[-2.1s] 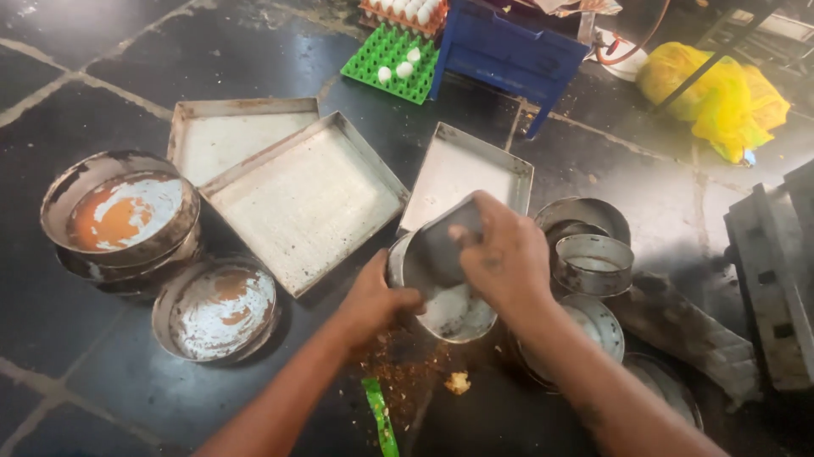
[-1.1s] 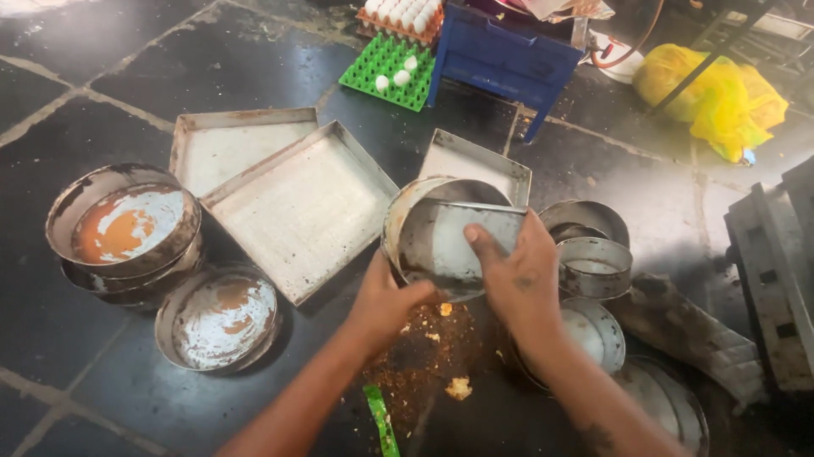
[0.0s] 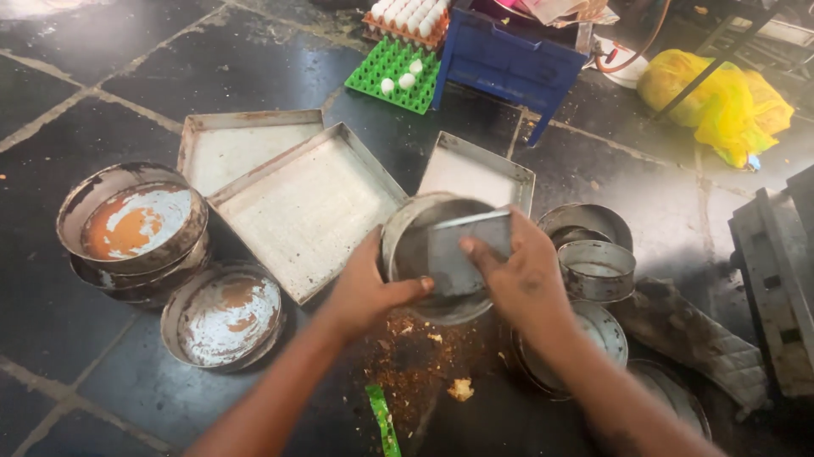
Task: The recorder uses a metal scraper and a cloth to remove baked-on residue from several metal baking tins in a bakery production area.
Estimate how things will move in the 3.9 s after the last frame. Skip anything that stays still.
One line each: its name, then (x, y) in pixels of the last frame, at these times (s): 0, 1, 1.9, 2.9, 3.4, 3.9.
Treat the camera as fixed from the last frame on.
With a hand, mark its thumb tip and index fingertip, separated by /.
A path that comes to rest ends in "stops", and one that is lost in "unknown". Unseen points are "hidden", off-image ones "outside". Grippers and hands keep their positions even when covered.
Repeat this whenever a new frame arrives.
metal scraper: (466, 251) (466, 259) (472, 302) (484, 246) (476, 217) (474, 231)
small deep round metal tin: (440, 259) (429, 248) (440, 233) (435, 201) (431, 223) (437, 216)
left hand: (433, 284)/(415, 224) (435, 234)/(413, 185) (457, 228)/(443, 194) (445, 211)/(401, 171) (449, 217)/(408, 199) (457, 215)/(414, 190)
right hand: (469, 239)/(479, 226) (494, 281)/(491, 260) (466, 277)/(485, 268) (497, 233)/(484, 241) (490, 221)/(482, 199) (490, 257)/(475, 225)

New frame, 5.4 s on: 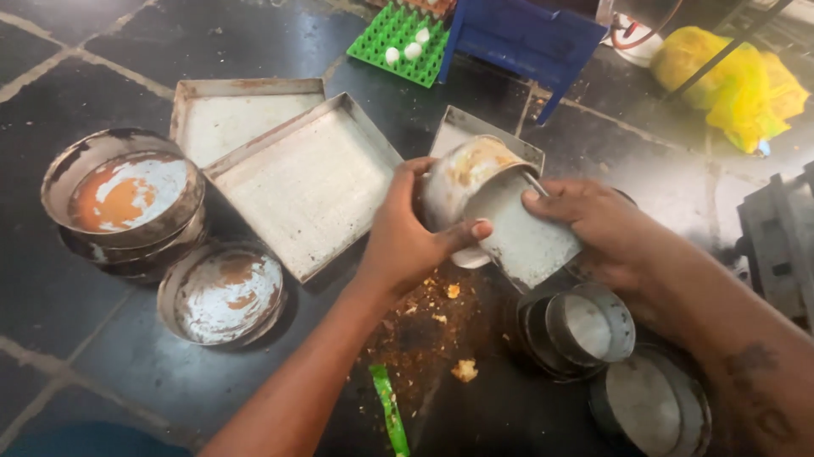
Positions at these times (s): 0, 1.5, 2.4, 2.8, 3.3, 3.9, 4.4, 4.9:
metal scraper: (524, 231) (510, 249) (492, 329) (498, 327) (492, 307) (480, 347) (484, 330) (480, 338)
small deep round metal tin: (478, 199) (470, 210) (430, 322) (449, 298) (457, 269) (461, 294) (449, 284) (446, 288)
left hand: (486, 226)/(442, 171) (483, 187)/(446, 185) (420, 293)/(410, 290) (454, 291)/(419, 281) (476, 286)/(429, 255) (470, 302)/(420, 260) (463, 293)/(415, 274) (459, 299)/(410, 280)
right hand: (523, 203)/(507, 212) (523, 241)/(515, 231) (502, 321)/(511, 286) (507, 332)/(502, 287) (492, 326)/(493, 279) (474, 314)/(472, 288) (483, 322)/(480, 291) (477, 323)/(471, 291)

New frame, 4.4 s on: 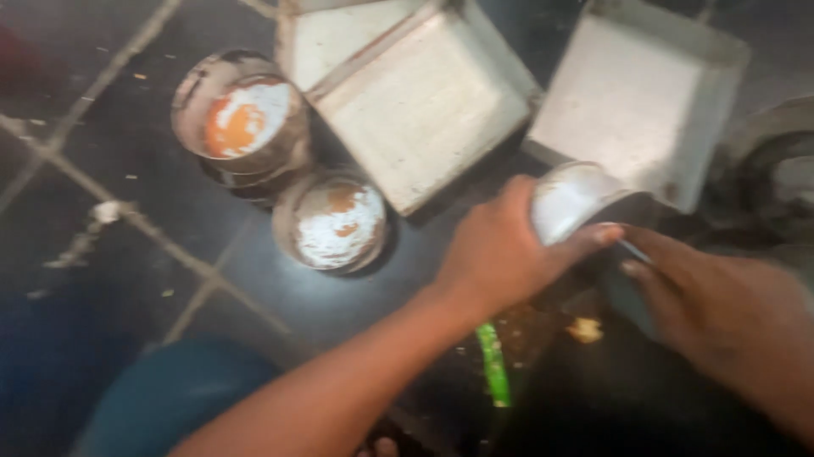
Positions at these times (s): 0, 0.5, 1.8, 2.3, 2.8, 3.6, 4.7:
metal scraper: (630, 286) (622, 296) (634, 291) (619, 289) (600, 286) hidden hidden
small deep round metal tin: (588, 222) (582, 227) (573, 235) (567, 238) (563, 222) (568, 250) (573, 237)
left hand: (612, 237)/(536, 204) (606, 245)/(529, 210) (602, 247)/(530, 211) (599, 252)/(536, 203) (587, 236)/(527, 200) (584, 247)/(532, 221) (588, 226)/(534, 199)
right hand: (629, 275)/(630, 232) (620, 276)/(616, 232) (632, 253)/(625, 226) unknown

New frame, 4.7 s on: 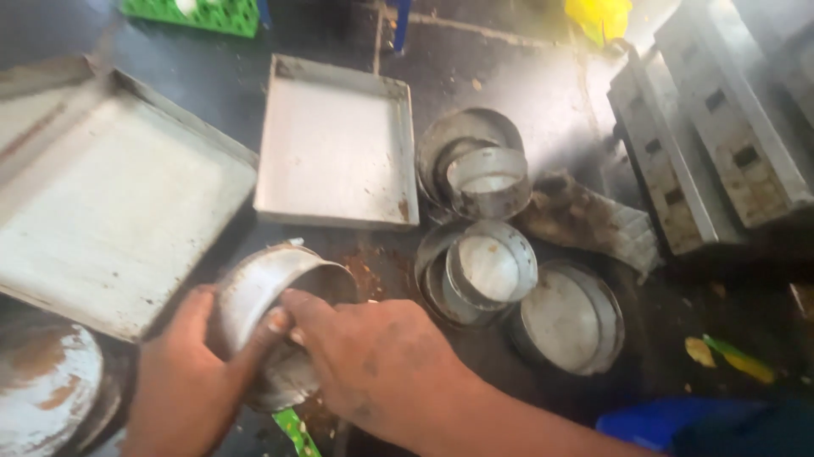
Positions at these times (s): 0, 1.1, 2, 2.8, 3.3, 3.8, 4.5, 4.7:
metal scraper: hidden (336, 304) (360, 324) (352, 350) (340, 354) (347, 292) (371, 294) (369, 298)
small deep round metal tin: (285, 320) (271, 307) (266, 285) (269, 288) (270, 278) (314, 319) (332, 329) (340, 340)
left hand: (284, 309)/(238, 295) (292, 328)/(190, 308) (233, 317)/(212, 255) (199, 337)/(210, 255) (203, 331)/(212, 253) (273, 310)/(263, 300) (312, 372)/(305, 300) (328, 372)/(321, 306)
right hand: (304, 346)/(299, 301) (386, 325)/(358, 275) (360, 287)/(360, 252) (358, 308)/(359, 274) (349, 307)/(351, 289) (351, 292)/(366, 239) (358, 287)/(371, 268) (361, 293)/(373, 273)

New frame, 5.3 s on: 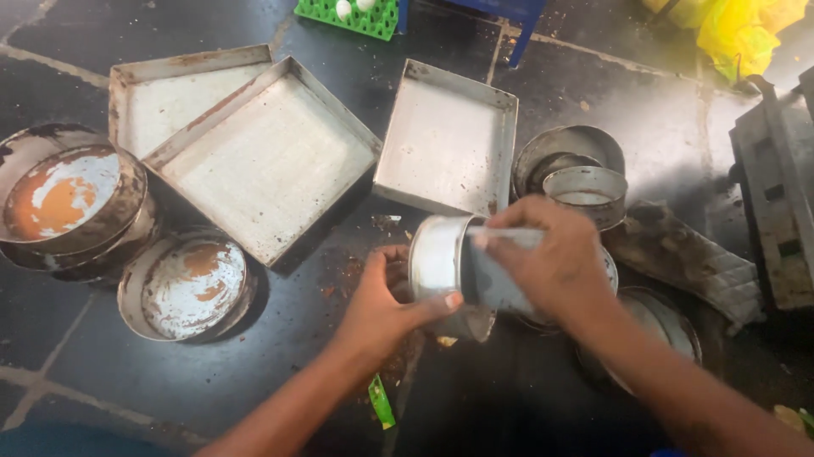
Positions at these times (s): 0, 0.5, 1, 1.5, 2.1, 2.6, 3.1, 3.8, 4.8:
metal scraper: (501, 267) (472, 261) (481, 280) (484, 303) (429, 280) (458, 223) (467, 279) (452, 297) (524, 280)
small deep round metal tin: (455, 277) (435, 276) (447, 283) (466, 323) (374, 222) (350, 209) (358, 190) (422, 230) (348, 194)
left hand: (451, 299)/(415, 251) (413, 295)/(402, 254) (432, 279)/(399, 245) (430, 268)/(443, 280) (319, 180)/(330, 229) (347, 185)/(305, 182) (360, 196)/(314, 170) (427, 240)/(375, 186) (313, 167)/(290, 172)
right hand: (482, 243)/(492, 230) (475, 256)/(479, 244) (470, 251)/(470, 240) (462, 268)/(478, 263) (486, 308)/(445, 284) (500, 246)/(485, 214) (482, 259)/(449, 245) (459, 267)/(459, 233) (519, 280)/(536, 281)

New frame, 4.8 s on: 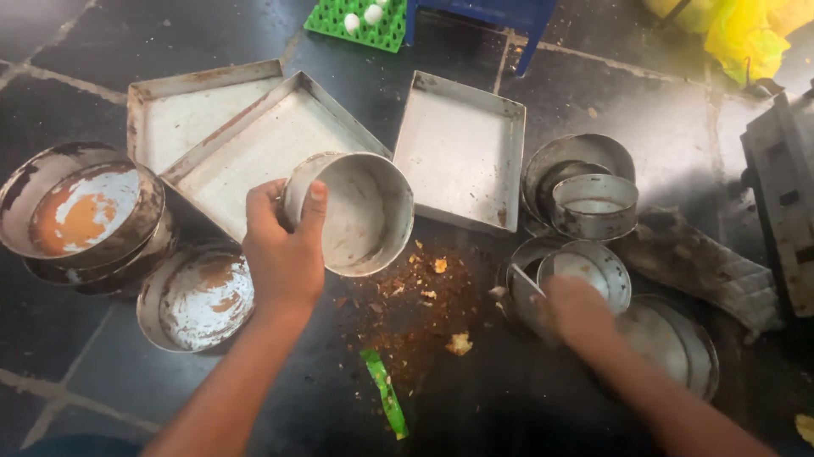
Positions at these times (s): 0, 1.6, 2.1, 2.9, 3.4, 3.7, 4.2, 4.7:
metal scraper: (527, 289) (566, 221) (584, 199) (478, 233) (439, 316) (494, 227) (440, 273) (430, 291)
small deep round metal tin: (352, 212) hidden (591, 270) stops
wide round tin with baked-on residue: (198, 298) (198, 298) (265, 288) (428, 262) (467, 253) (471, 280) (496, 259) (490, 269)
small shallow round metal tin: (584, 281) (598, 200) stops
left hand: (318, 184)/(295, 189) (299, 286)/(277, 272) unknown
right hand: (522, 289)/(539, 290) (589, 218)/(598, 219) (611, 191)/(615, 185) (506, 255)/(504, 227) (463, 321)/(457, 308) (502, 244)/(513, 247) (453, 297)/(470, 296) (456, 307)/(462, 307)

